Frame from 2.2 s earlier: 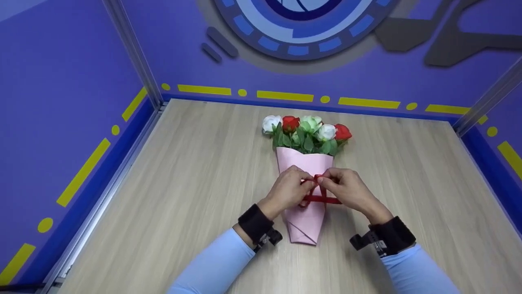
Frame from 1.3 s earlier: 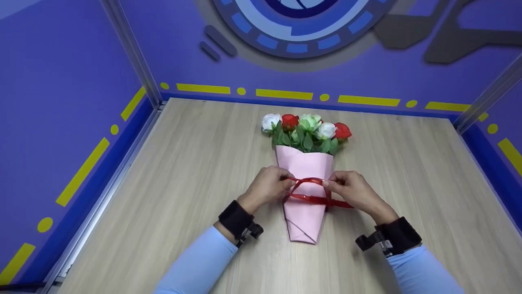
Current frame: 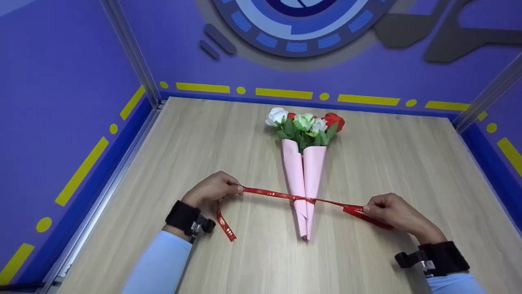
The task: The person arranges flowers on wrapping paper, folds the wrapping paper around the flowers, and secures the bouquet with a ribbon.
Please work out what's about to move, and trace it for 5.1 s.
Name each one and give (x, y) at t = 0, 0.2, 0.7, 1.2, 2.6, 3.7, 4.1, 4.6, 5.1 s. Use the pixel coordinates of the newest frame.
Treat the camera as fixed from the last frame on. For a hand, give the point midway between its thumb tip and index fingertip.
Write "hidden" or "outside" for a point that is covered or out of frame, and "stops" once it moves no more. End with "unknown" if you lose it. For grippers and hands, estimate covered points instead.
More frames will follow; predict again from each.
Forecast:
left hand: (245, 194) (242, 195) (235, 195) (234, 198) (269, 202) (285, 186) (289, 189) (293, 191) (295, 194)
right hand: (368, 216) (373, 217) (377, 218) (381, 214) (331, 208) (357, 216) (368, 202) (355, 167) (292, 167)

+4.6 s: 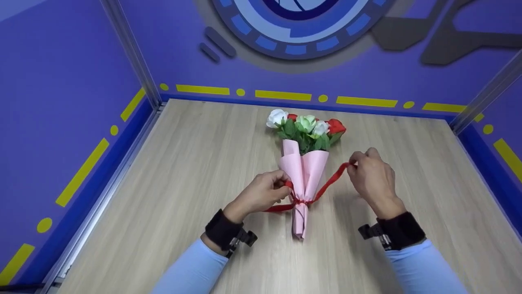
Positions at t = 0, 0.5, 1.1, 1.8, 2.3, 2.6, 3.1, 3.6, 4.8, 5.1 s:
left hand: (293, 192) (295, 195) (298, 192) (282, 201) (286, 185) (291, 194) (308, 198) (309, 195) (302, 191) (306, 192)
right hand: (353, 168) (292, 167) (295, 184) (302, 191) (305, 190) (306, 186) (301, 189) (304, 185) (319, 213) (320, 205)

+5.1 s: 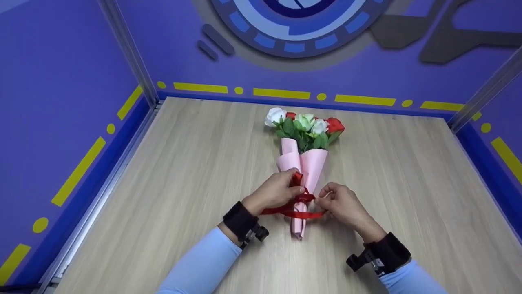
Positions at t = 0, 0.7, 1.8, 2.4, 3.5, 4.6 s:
left hand: (305, 190) (306, 197) (303, 194) (298, 196) (288, 197) (281, 198)
right hand: (318, 203) (312, 201) (312, 196) (323, 192) (332, 191) (336, 195)

